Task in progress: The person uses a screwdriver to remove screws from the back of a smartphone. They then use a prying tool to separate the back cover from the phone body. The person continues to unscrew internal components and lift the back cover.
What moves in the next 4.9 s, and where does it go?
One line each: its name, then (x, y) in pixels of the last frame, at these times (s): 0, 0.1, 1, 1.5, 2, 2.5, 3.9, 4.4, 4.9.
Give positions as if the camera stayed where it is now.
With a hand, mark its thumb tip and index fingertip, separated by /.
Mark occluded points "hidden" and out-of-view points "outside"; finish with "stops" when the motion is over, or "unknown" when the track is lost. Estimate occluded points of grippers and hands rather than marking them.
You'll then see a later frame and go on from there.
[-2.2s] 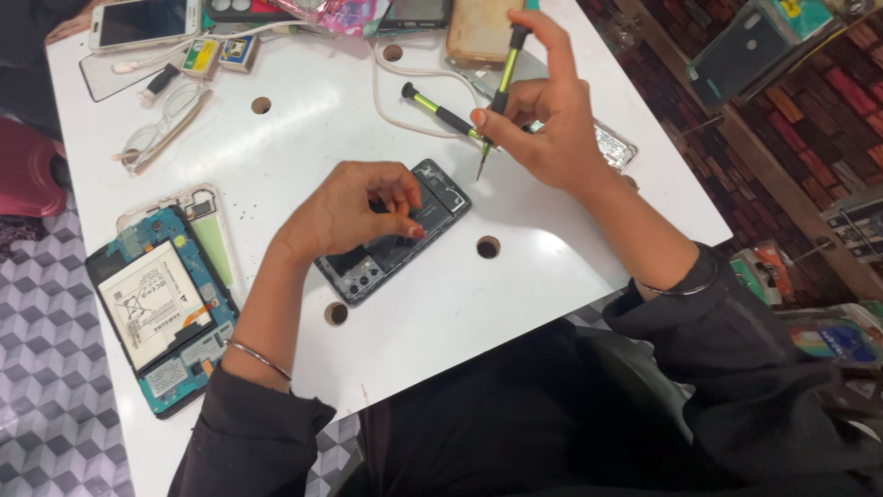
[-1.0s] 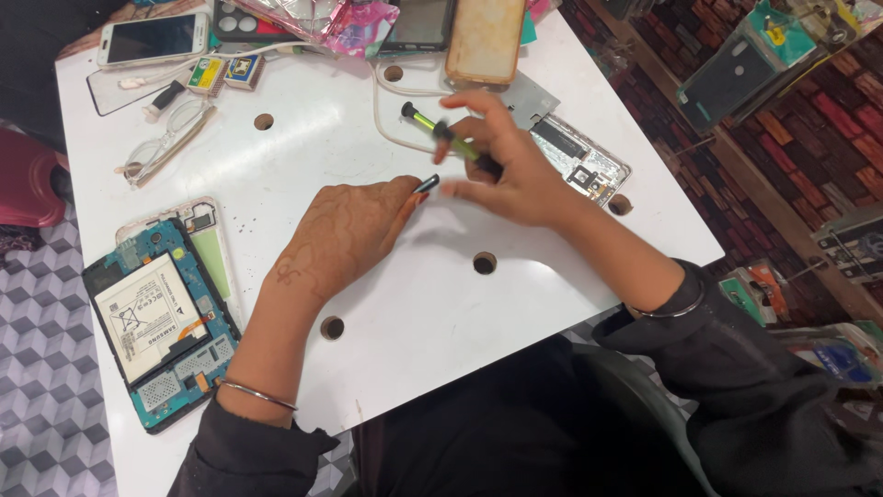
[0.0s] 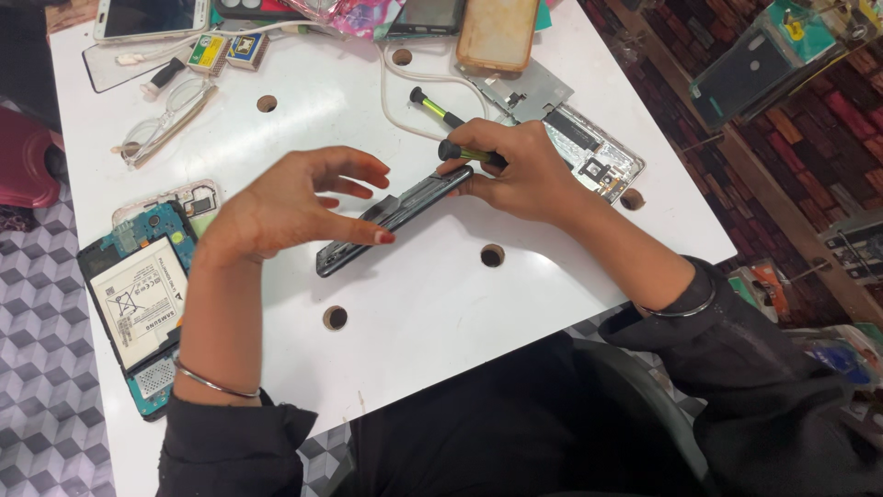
black smartphone with open back: (395, 218) (395, 219) (388, 208) (382, 203) (384, 193) (383, 179) (390, 221) stops
green and black precision screwdriver: (480, 155) (480, 155) (478, 154) (476, 149) (469, 146) (480, 135) (477, 182) stops
left hand: (381, 245)/(382, 180) (388, 242)/(392, 188) (367, 219)/(380, 191) (361, 205)/(371, 188) (352, 184)/(357, 171) (358, 176)/(359, 153) (331, 223)/(321, 152) (257, 213)/(245, 199) (227, 207)/(226, 198)
right hand: (447, 191)/(453, 155) (447, 190)/(452, 154) (445, 184)/(460, 159) (439, 181)/(453, 148) (435, 161)/(448, 143) (441, 150)/(452, 127) (454, 245)/(429, 155) (454, 245)/(429, 164) (455, 248)/(431, 167)

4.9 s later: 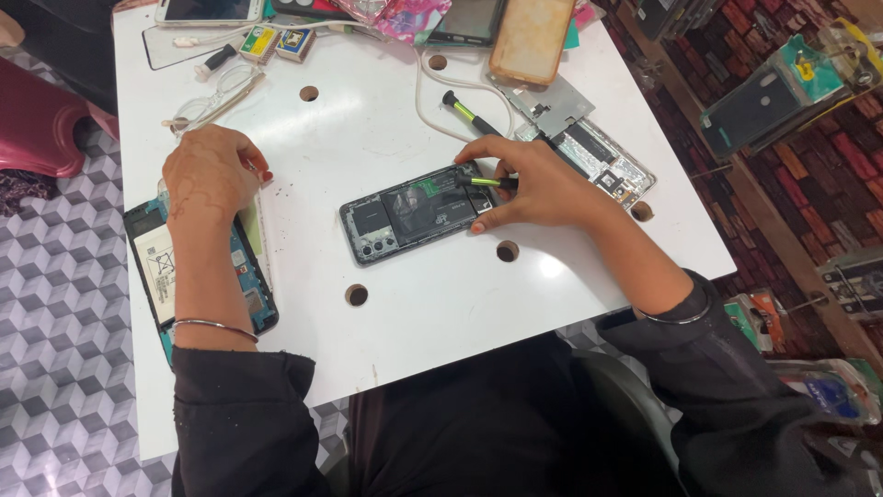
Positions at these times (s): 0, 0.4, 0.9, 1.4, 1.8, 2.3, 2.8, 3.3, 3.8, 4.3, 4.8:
left hand: (260, 183)/(260, 175) (259, 182)/(263, 180) (268, 185)/(273, 183) (266, 201)/(262, 193) (260, 199)/(271, 196) (256, 194)/(262, 194) (267, 201)/(265, 197) (269, 193)/(266, 190) (408, 191)/(411, 186) (453, 194)/(455, 194) (460, 177)/(460, 177)
right hand: (474, 240)/(460, 163) (474, 239)/(459, 162) (475, 240)/(460, 163) (474, 238)/(460, 162) (474, 239)/(459, 162) (473, 240)/(459, 163) (475, 240)/(459, 162) (473, 236)/(460, 159) (453, 195)/(462, 166) (459, 189)/(464, 168) (468, 176)/(471, 160)

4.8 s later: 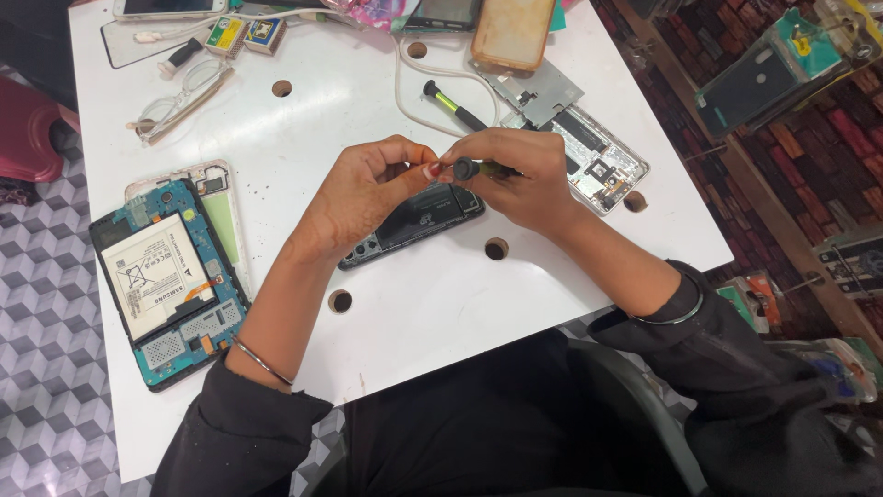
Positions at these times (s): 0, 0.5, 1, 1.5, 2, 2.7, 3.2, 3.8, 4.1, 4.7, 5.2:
black smartphone with open back: (406, 215) (406, 215) (406, 215) (405, 213) (400, 230) stops
green and black precision screwdriver: (497, 168) (497, 166) (487, 136) (494, 133) (470, 168) (461, 168) (453, 180) (450, 181) (450, 180) (453, 176) (453, 172)
left hand: (442, 172)/(443, 171) (440, 167)/(447, 163) (445, 186)/(451, 161) (459, 246)/(432, 168) (456, 258)/(430, 182) stops
right hand: (450, 171)/(452, 154) (452, 165)/(454, 157) (462, 142)/(468, 137) (468, 139)/(468, 140) (451, 184)/(449, 172) (450, 178)/(446, 165) (456, 179)/(445, 174) (461, 181)/(440, 173) (458, 181)/(442, 173) (454, 177)/(445, 171) (444, 182)/(442, 167)

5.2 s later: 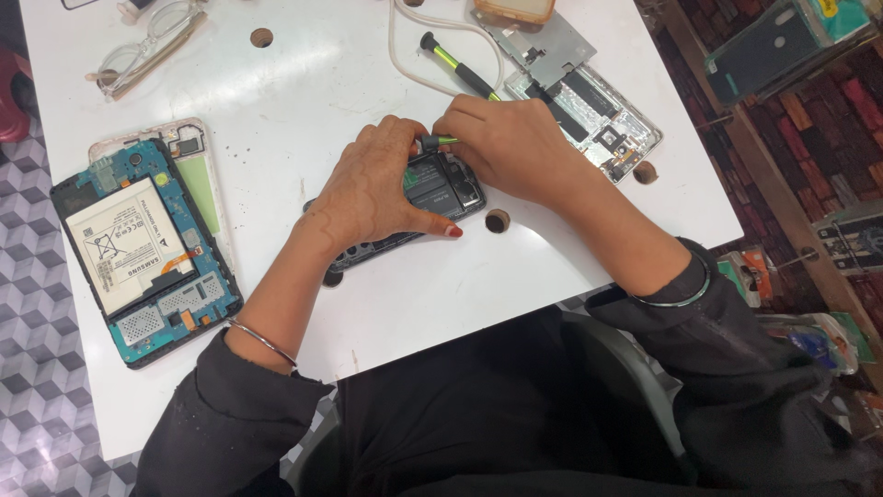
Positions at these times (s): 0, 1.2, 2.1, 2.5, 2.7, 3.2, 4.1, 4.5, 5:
green and black precision screwdriver: (454, 141) (508, 83) (485, 85) (475, 92) (476, 93) (467, 101) (445, 130) (438, 124) (442, 108)
left hand: (459, 239)/(427, 141) (455, 243)/(436, 144) (455, 244)/(418, 164) (454, 244)/(418, 165) (454, 244)/(418, 165) (452, 240)/(421, 164) (447, 240)/(425, 172) (450, 243)/(422, 167) (444, 249)/(421, 172)
right hand: (444, 151)/(443, 135) (481, 78)/(484, 73) (474, 90)/(522, 28) (459, 104)/(503, 35) (458, 106)/(502, 33) (450, 117)/(488, 55) (427, 155)/(460, 93) (428, 153)/(448, 99) (439, 129)/(443, 68)

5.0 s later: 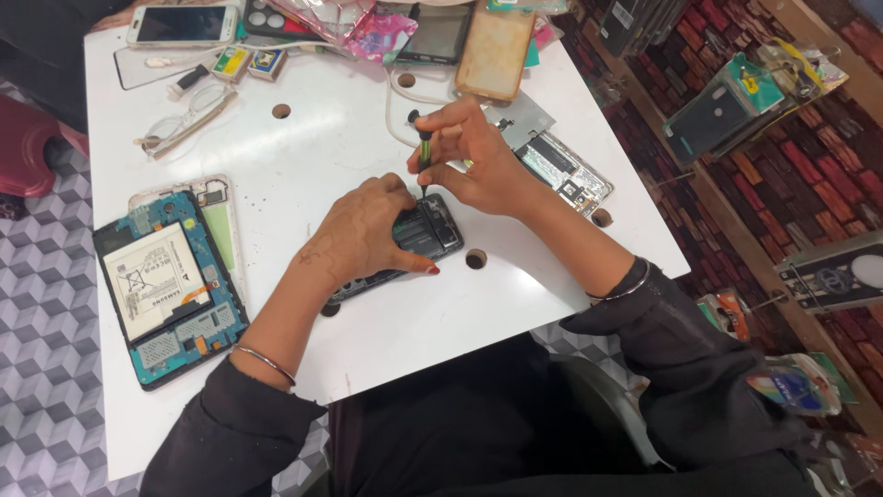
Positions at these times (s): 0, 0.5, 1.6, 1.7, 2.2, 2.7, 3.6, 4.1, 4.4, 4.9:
green and black precision screwdriver: (425, 156) (430, 158) (428, 156) (427, 157) (426, 155) (425, 156) (446, 156) (448, 166) (452, 167) (453, 152)
left hand: (429, 276)/(409, 210) (432, 276)/(403, 209) (266, 167)/(276, 168) (229, 180)/(238, 179) (235, 193)/(236, 190) (232, 198)/(236, 193) (393, 193)/(393, 190) (407, 192)/(416, 183) (407, 182)/(415, 180) (398, 176)/(413, 165)
right hand: (423, 173)/(425, 126) (426, 169)/(437, 127) (420, 171)/(431, 119) (417, 180)/(430, 123) (428, 163)/(431, 123) (416, 171)/(430, 123) (416, 180)/(430, 125) (412, 184)/(429, 147) (409, 177)/(428, 150) (417, 158)/(428, 143)

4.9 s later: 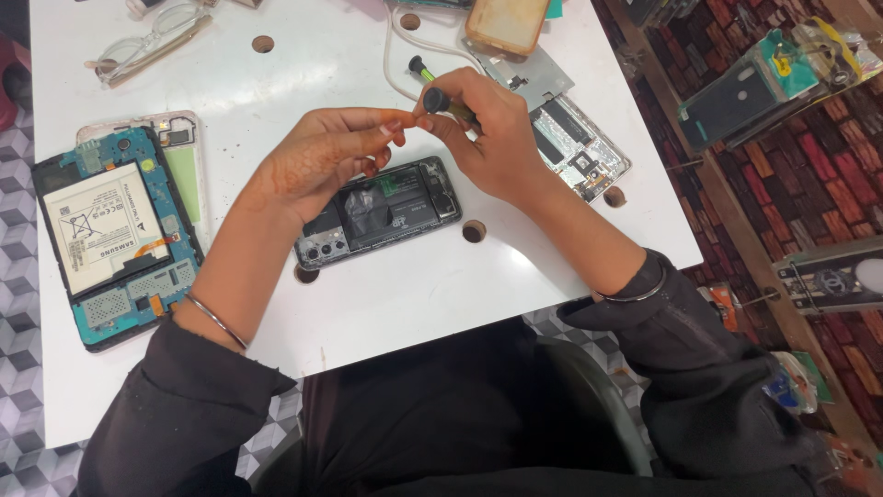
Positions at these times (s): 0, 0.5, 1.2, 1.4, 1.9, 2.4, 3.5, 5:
black smartphone with open back: (377, 213) (377, 213) (387, 173) (387, 151) (412, 128) (414, 135) (428, 130) (417, 131)
green and black precision screwdriver: (459, 113) (463, 98) (458, 99) (479, 82) (509, 73) (513, 71) (503, 78) (486, 78)
left hand: (394, 136)/(412, 125) (360, 265)/(321, 178) (358, 218)/(341, 151) (362, 176)/(343, 136) (382, 130)/(386, 113) (379, 144)/(408, 132) (392, 158)/(383, 172) (359, 131)/(357, 147)
right hand: (419, 117)/(433, 100) (435, 97)/(447, 83) (437, 98)/(445, 83) (459, 78)/(465, 61) (486, 57)/(499, 44) (487, 51)/(503, 40) (477, 60)/(500, 41) (465, 72)/(493, 43)

